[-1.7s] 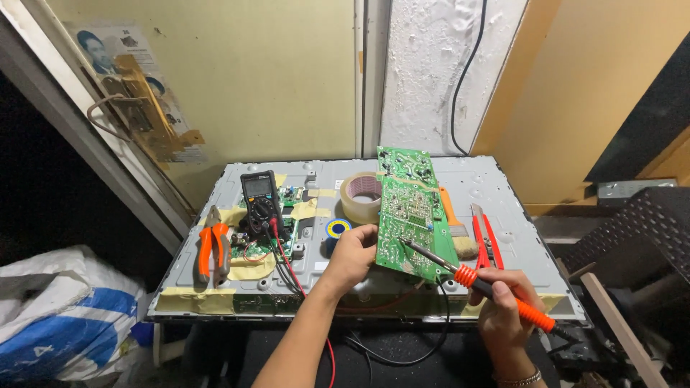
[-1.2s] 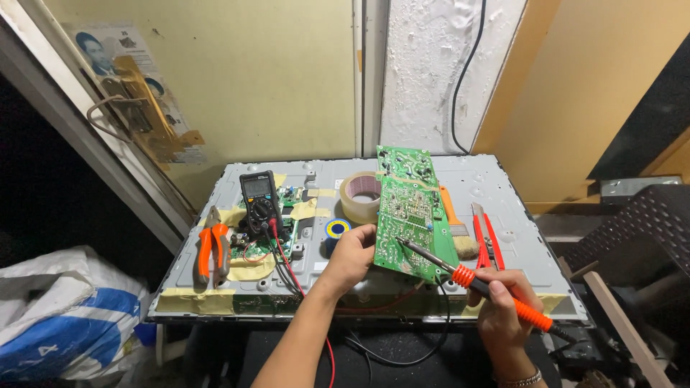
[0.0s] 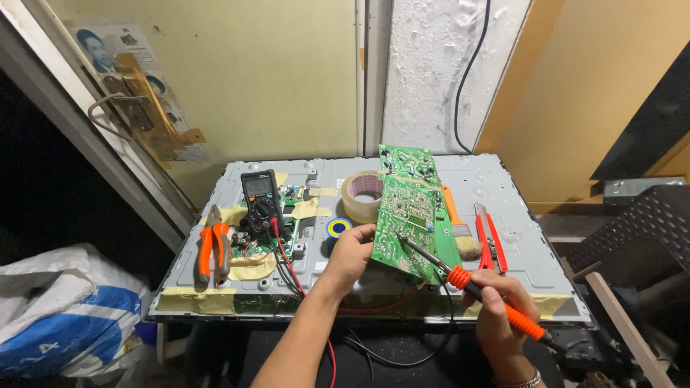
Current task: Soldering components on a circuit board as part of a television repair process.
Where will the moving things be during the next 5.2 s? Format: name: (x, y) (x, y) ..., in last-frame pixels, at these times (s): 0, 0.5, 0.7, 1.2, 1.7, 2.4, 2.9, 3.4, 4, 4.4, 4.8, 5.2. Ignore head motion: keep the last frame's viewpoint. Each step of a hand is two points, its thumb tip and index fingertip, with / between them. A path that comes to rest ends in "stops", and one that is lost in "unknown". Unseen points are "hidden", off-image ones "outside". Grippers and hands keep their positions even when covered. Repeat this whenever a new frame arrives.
orange soldering iron: (474, 289) (474, 289) (474, 289) (465, 295) (458, 305) (452, 310) (453, 310) (453, 309) (454, 308) (456, 305) (454, 304) (502, 281)
left hand: (390, 246)/(396, 230) (392, 247)/(395, 233) (393, 246)/(396, 234) (388, 244)/(395, 235) (386, 243)/(395, 237) (392, 246)/(396, 237) (393, 246)/(396, 235) (395, 245)/(399, 231) (394, 244)/(399, 229) (375, 239)/(378, 239) (368, 224)/(368, 228) (365, 223)/(365, 220)
right hand: (487, 290)/(477, 280) (488, 292)/(477, 283) (489, 292)/(477, 285) (478, 301)/(469, 290) (465, 314)/(460, 302) (454, 321)/(451, 309) (456, 321)/(452, 309) (457, 320)/(453, 309) (458, 321)/(454, 309) (461, 317)/(455, 304) (460, 315)/(454, 301) (511, 290)/(514, 280)

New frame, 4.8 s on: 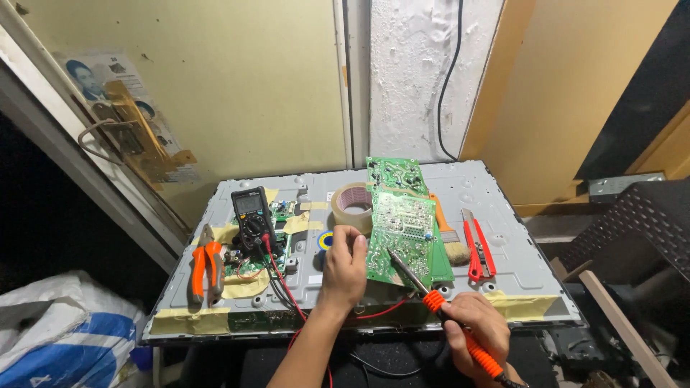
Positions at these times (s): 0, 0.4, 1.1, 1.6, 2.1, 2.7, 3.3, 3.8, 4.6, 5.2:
orange soldering iron: (445, 313) (492, 287) (509, 180) (478, 189) (479, 191) stops
left hand: (359, 237)/(359, 241) (355, 236)/(355, 233) (356, 233)/(352, 231) (358, 233)/(354, 230) (358, 233)/(355, 230) (356, 233)/(355, 228) (348, 228)/(343, 217) (353, 230)/(353, 223) (337, 229)/(343, 221) (345, 234)/(351, 236)
right hand: (452, 323)/(446, 309) (500, 295)/(504, 285) (521, 170)/(508, 181) (502, 184)/(474, 190) (505, 187)/(466, 195) (495, 194)/(502, 186) (456, 224)/(463, 213) (451, 221)/(457, 211) stops

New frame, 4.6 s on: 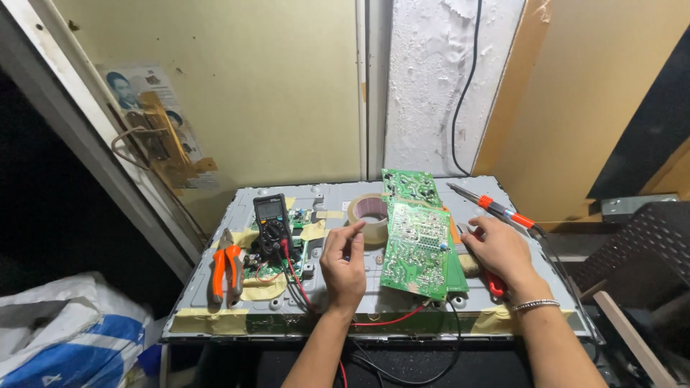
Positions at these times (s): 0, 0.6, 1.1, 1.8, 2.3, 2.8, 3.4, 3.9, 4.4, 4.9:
red utility knife: (494, 282) (494, 282) (494, 282) (494, 282) (494, 282) (494, 282) (494, 282) (482, 238) (427, 196) (413, 213)
tiny electronic component: hidden hidden hidden hidden (376, 311) (383, 307) hidden hidden (380, 216) (380, 212)
left hand: (357, 234)/(363, 226) (365, 239)/(371, 240) (368, 230)/(367, 225) (394, 291)/(392, 277) (379, 319)/(375, 306) (386, 309)/(384, 311) (338, 290)/(343, 293) (365, 205)/(368, 208) (368, 203)/(372, 206) (371, 206)/(376, 208)
right hand: (466, 235)/(471, 225) (464, 235)/(468, 223) (485, 212)/(493, 202) (417, 319)/(412, 296) (387, 323)/(377, 315) (388, 315)/(384, 311) (475, 244)/(480, 235) (475, 244)/(483, 241) (437, 206)/(427, 187) (425, 221)/(417, 207)

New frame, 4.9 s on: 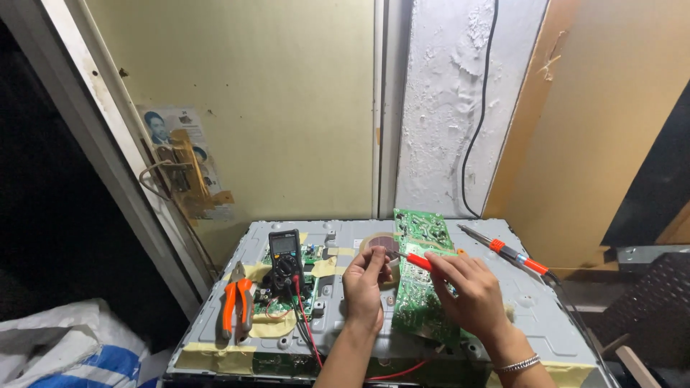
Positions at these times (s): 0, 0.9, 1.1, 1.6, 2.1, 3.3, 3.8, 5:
red utility knife: (423, 263) (416, 255) (415, 255) (416, 257) (478, 239) (456, 260) (436, 268) (469, 251)
tiny electronic component: (389, 257) (385, 247) (384, 247) (384, 246) hidden (415, 263) (403, 257) (398, 259)
left hand: (380, 250)/(386, 253) (380, 246)/(386, 252) (380, 246)/(386, 251) (381, 245)/(388, 255) (399, 257)/(404, 259) (413, 266)/(402, 261) (402, 262)/(390, 255) (393, 260)/(394, 256)
right hand: (434, 269)/(426, 255) (431, 259)/(424, 242) (431, 259)/(425, 243) (434, 259)/(426, 245) (481, 253)/(482, 235) (447, 270)/(452, 248) (435, 273)/(431, 253) (468, 257)/(470, 238)

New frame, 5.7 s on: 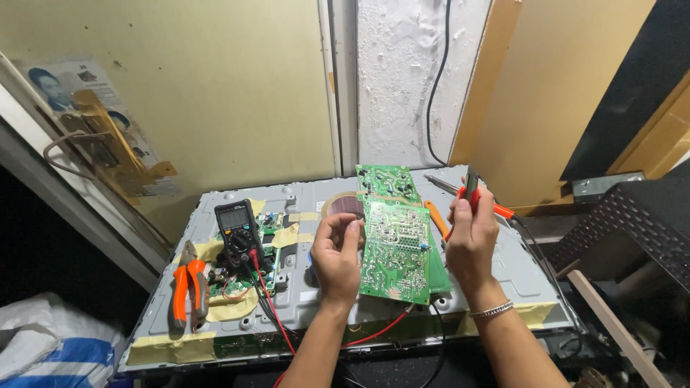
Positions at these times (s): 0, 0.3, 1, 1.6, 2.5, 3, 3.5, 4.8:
red utility knife: (471, 194) (476, 196) (435, 210) (448, 215) (444, 216) (462, 221) (486, 231) (434, 248)
right hand: (464, 200)/(459, 186) (469, 199)/(474, 178) (431, 210)/(427, 192) (439, 212)/(441, 197) (440, 217)/(442, 192) (482, 192)/(482, 183) (448, 207)/(450, 190) (391, 233)/(395, 223)

